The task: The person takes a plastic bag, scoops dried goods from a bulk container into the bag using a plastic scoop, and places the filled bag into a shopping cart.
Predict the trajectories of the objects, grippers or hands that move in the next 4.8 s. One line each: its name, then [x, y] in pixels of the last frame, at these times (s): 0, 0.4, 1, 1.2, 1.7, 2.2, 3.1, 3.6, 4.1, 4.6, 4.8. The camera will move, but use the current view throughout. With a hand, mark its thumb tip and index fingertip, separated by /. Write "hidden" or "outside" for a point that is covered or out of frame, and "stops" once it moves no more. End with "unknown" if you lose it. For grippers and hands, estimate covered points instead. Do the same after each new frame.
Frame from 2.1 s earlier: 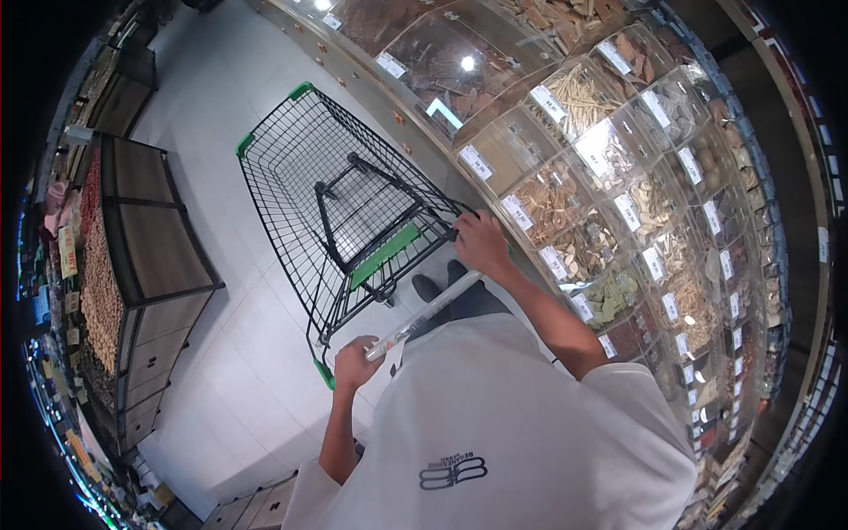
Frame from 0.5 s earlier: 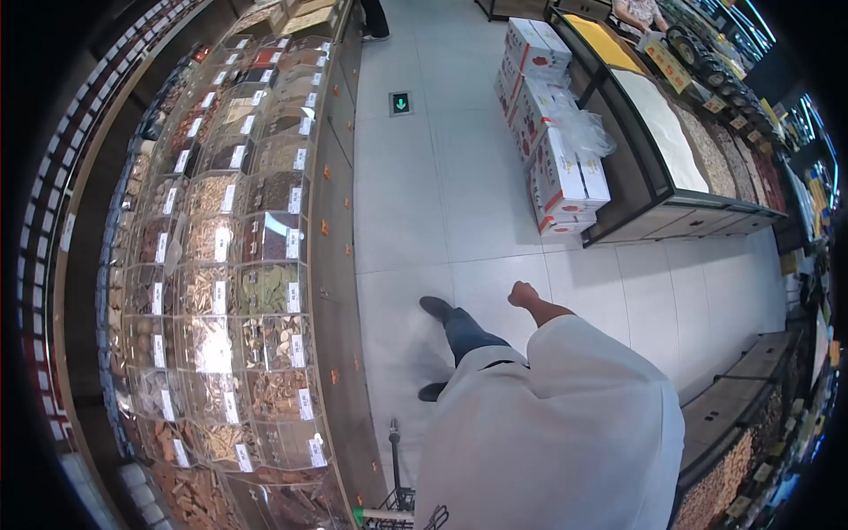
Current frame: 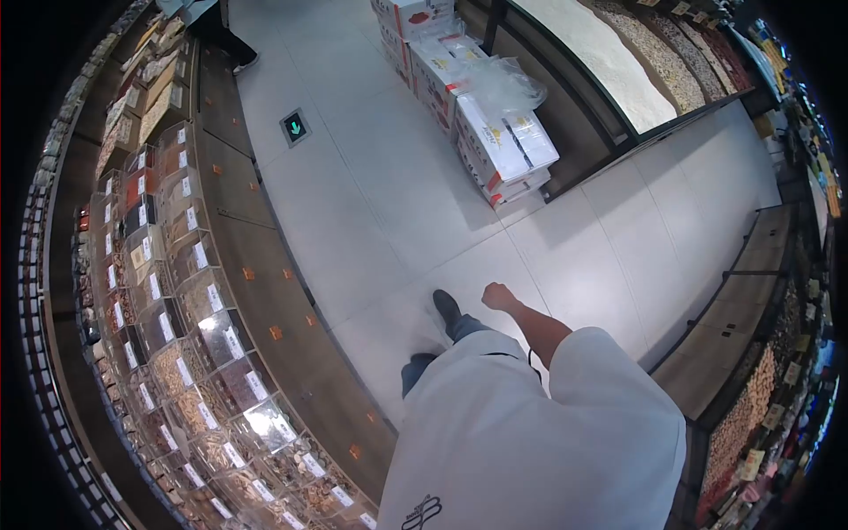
clear plastic bag: [504, 87] [504, 87] [504, 87] [504, 87] [470, 30] [306, 35] [193, 161] [186, 161] [195, 166] [181, 178] [177, 186]
left hand: [399, 448]/[394, 443] [310, 356]/[309, 350] [410, 62]/[413, 62] [349, 119]/[347, 122] [314, 116]/[313, 123] [268, 55]/[269, 66] [192, 147]/[197, 149] [181, 139]/[186, 141] [184, 137]/[189, 138] [171, 146]/[179, 158] [170, 159]/[176, 170]
right hand: [485, 297]/[490, 299] [458, 235]/[461, 241] [500, 127]/[524, 125] [496, 98]/[519, 96] [469, 21]/[473, 21] [291, 52]/[286, 50] [190, 133]/[195, 141] [186, 139]/[190, 148] [195, 142]/[198, 154] [182, 145]/[184, 150] [180, 150]/[181, 156]

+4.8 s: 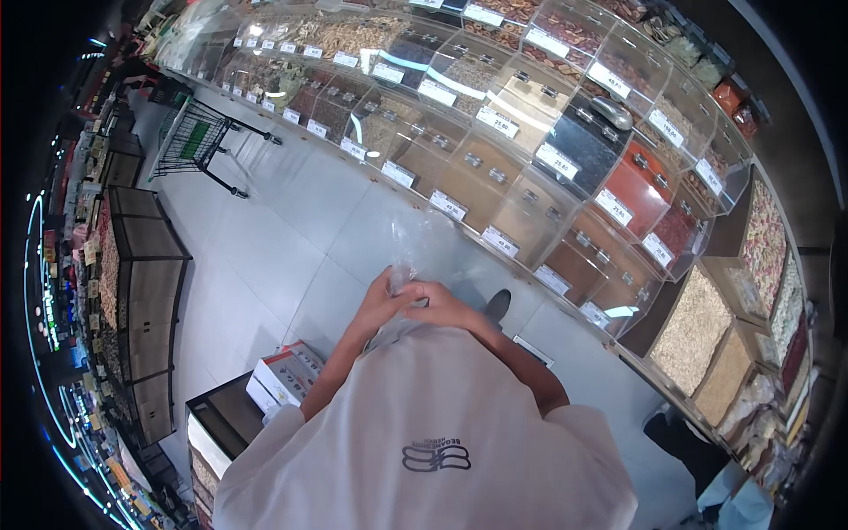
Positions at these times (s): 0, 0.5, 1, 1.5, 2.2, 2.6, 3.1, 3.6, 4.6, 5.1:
clear plastic bag: [421, 249] [330, 248] [259, 201] [232, 264] [235, 225] [233, 174] [224, 148] [227, 133] [227, 134] [229, 125]
left hand: [417, 289]/[413, 274] [283, 270]/[289, 265] [215, 221]/[220, 223] [203, 292]/[207, 301] [227, 220]/[231, 225] [222, 172]/[223, 176] [212, 149]/[211, 152] [217, 133]/[214, 135] [218, 131]/[216, 135] [220, 123]/[219, 125]
right hand: [408, 309]/[402, 299] [368, 217]/[375, 208] [291, 166]/[295, 167] [289, 140]/[293, 144] [301, 79]/[301, 81] [338, 34]/[340, 35] outside [380, 3]/[384, 3] outside outside

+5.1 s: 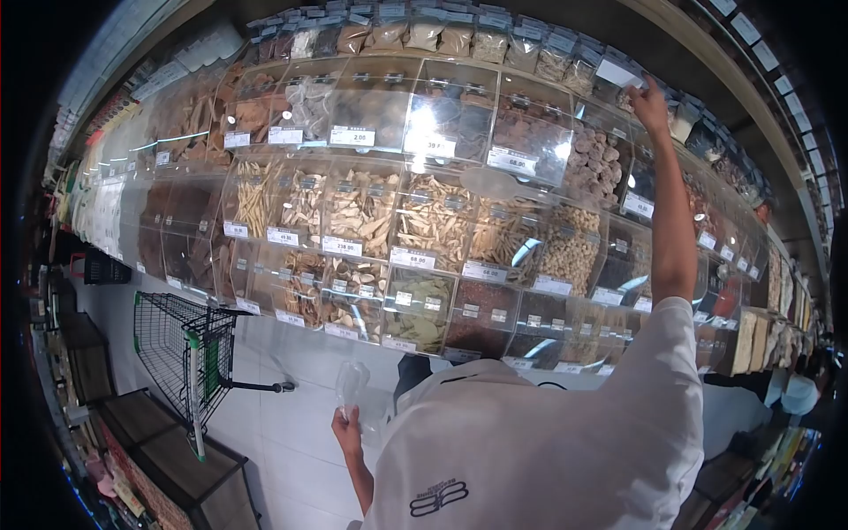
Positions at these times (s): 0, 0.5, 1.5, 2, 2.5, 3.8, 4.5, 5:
clear plastic bag: [360, 397] [361, 392] [362, 391] [349, 386] [300, 376] [357, 253] [355, 254] [390, 256]
translucent plastic scoop: [498, 184] [498, 184] [498, 184] [498, 184] [502, 185] [551, 174] [542, 147] [550, 148]
clear bin lid with 19.80 price label: [610, 90] [599, 158] stops
clear bin lid with 68.00 price label: [529, 130] [529, 130] [529, 133] [536, 55] [537, 64] stops
left hand: [355, 407]/[354, 411] [355, 400]/[354, 405] [355, 400]/[353, 404] [340, 399]/[340, 404] [285, 402]/[282, 378] [382, 255]/[383, 255] [364, 257]/[363, 259] [376, 251]/[373, 231]
right hand: [629, 85]/[640, 77] [603, 200]/[599, 197] [549, 174]/[552, 163] [565, 57]/[572, 40] [538, 210]/[537, 192] [565, 195]/[574, 189] [538, 150]/[550, 146] [562, 177]/[568, 170]

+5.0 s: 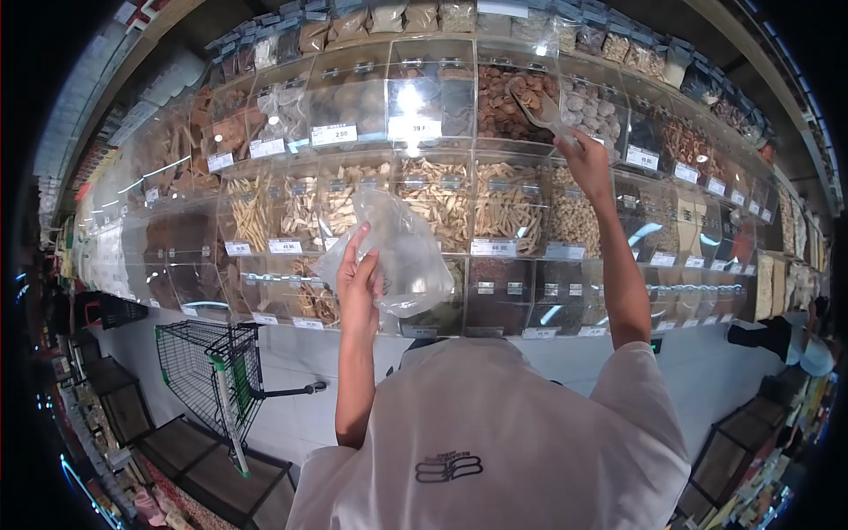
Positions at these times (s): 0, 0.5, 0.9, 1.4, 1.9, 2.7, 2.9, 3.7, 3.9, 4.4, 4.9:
clear plastic bag: [391, 252] [449, 307] [492, 354] [518, 362] [502, 338] [497, 280] [491, 271] [465, 254] [470, 253] [479, 261] [479, 263]
translucent plastic scoop: [541, 111] [577, 241] [637, 437] [595, 360] [510, 312] [593, 150] [558, 137] [527, 122] [531, 126] [544, 128] [562, 192]
brown dried spice pods: [530, 99] [551, 233] [604, 464] [559, 367] [501, 326] hidden hidden hidden hidden hidden hidden
left hand: [375, 251]/[369, 229] [388, 304]/[403, 279] [424, 366]/[442, 329] [465, 357]/[477, 320] [478, 320]/[494, 286] [456, 291]/[456, 261] [451, 284]/[448, 258] [427, 269]/[429, 253] [434, 266]/[436, 249] [434, 275]/[436, 253] [425, 269]/[434, 244]
right hand: [557, 140]/[562, 132] [641, 278]/[635, 239] [701, 414]/[697, 374] [655, 377]/[650, 348] [558, 324]/[551, 311] [625, 178]/[626, 158] [582, 148]/[590, 137] [530, 127]/[546, 132] [530, 135]/[538, 127] [556, 150]/[563, 139] [610, 231]/[601, 205]

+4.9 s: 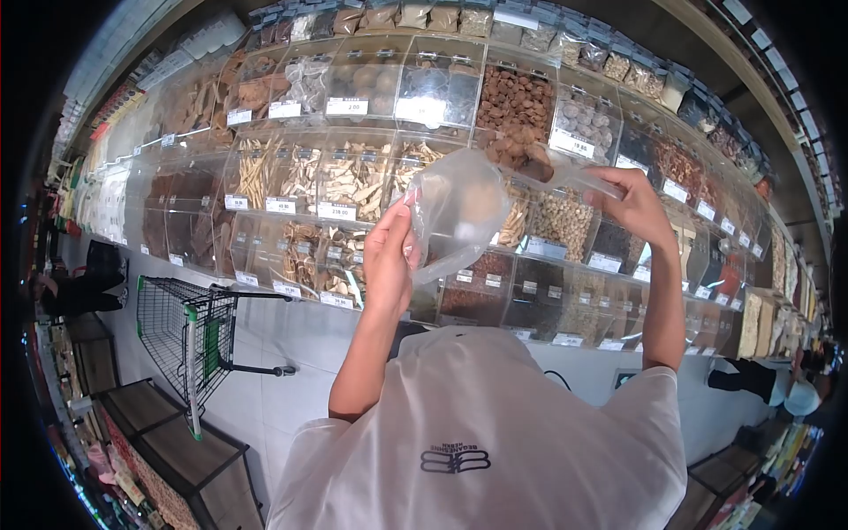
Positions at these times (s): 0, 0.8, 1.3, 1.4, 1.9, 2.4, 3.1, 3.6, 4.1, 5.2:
clear plastic bag: [454, 212] [431, 213] [414, 203] [415, 200] [416, 198] [413, 202] [410, 203] [408, 220] [408, 222] [415, 205]
translucent plastic scoop: [541, 163] [566, 137] [557, 125] [566, 126] [529, 121] [524, 103] [534, 105] [442, 180] [493, 165] [525, 117]
brown dried spice pods: hidden hidden hidden hidden [415, 225] [410, 229] [408, 235] [397, 244] [402, 251] [415, 235]
left hand: [403, 207]/[416, 191] [394, 219]/[405, 203] [387, 220]/[385, 210] [390, 213]/[388, 204] [399, 207]/[396, 202] [395, 216]/[393, 212] [375, 212]/[376, 215] [370, 215]/[372, 220] [364, 230]/[366, 234] [386, 205]/[387, 211]
right hand: [584, 199]/[576, 178] [609, 166]/[608, 147] [587, 136]/[593, 134] [594, 133]/[602, 127] [539, 126]/[549, 126] [525, 116]/[536, 113] [549, 134]/[556, 124] [496, 181]/[484, 167] [559, 180]/[544, 156] [534, 122]/[539, 137]

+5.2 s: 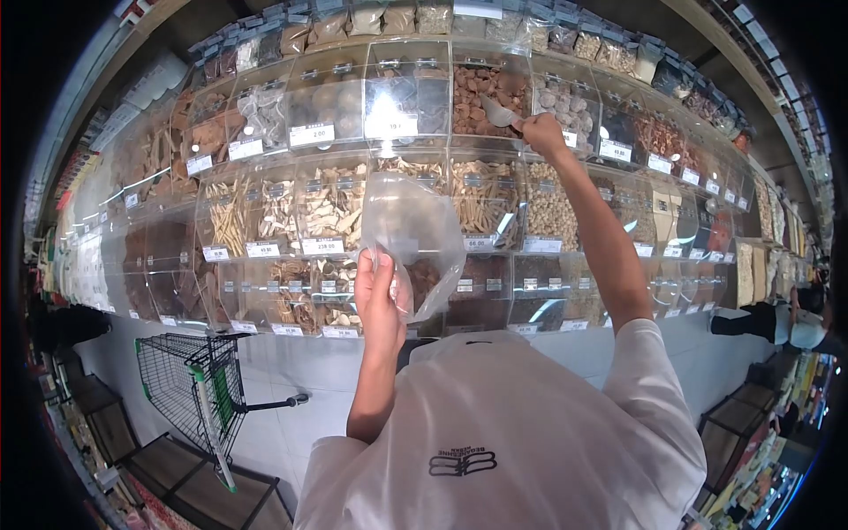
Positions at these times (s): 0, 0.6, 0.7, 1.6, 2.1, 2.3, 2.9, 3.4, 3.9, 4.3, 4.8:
clear plastic bag: [413, 245] [399, 254] [401, 255] [402, 267] [399, 280] [400, 266] [404, 252] [400, 255] [400, 264] stops
translucent plastic scoop: [502, 115] [503, 106] [504, 110] [495, 143] [419, 224] [505, 130] [503, 122] [498, 113] [508, 114] [496, 121] [401, 235]
brown dried spice pods: [420, 278] [405, 285] [409, 284] [408, 304] [399, 307] [406, 303] [414, 284] [411, 285] [409, 292] [403, 298] [400, 283]
left hand: [384, 251]/[386, 257] [362, 269]/[365, 277] [364, 267]/[367, 275] [361, 277]/[366, 282] [360, 284]/[363, 287] [357, 279]/[361, 283] [369, 262]/[373, 271] [371, 264]/[374, 275] [370, 275]/[373, 283] [367, 279]/[368, 283] [362, 273]/[365, 279]
right hand: [513, 119]/[520, 134] [511, 118]/[519, 108] [515, 127]/[524, 116] [544, 174]/[537, 145] [499, 208]/[483, 191] [564, 151]/[560, 129] [514, 130]/[524, 126] [498, 127]/[511, 135] [521, 137]/[528, 121] [534, 152]/[535, 126] [467, 243]/[436, 234]

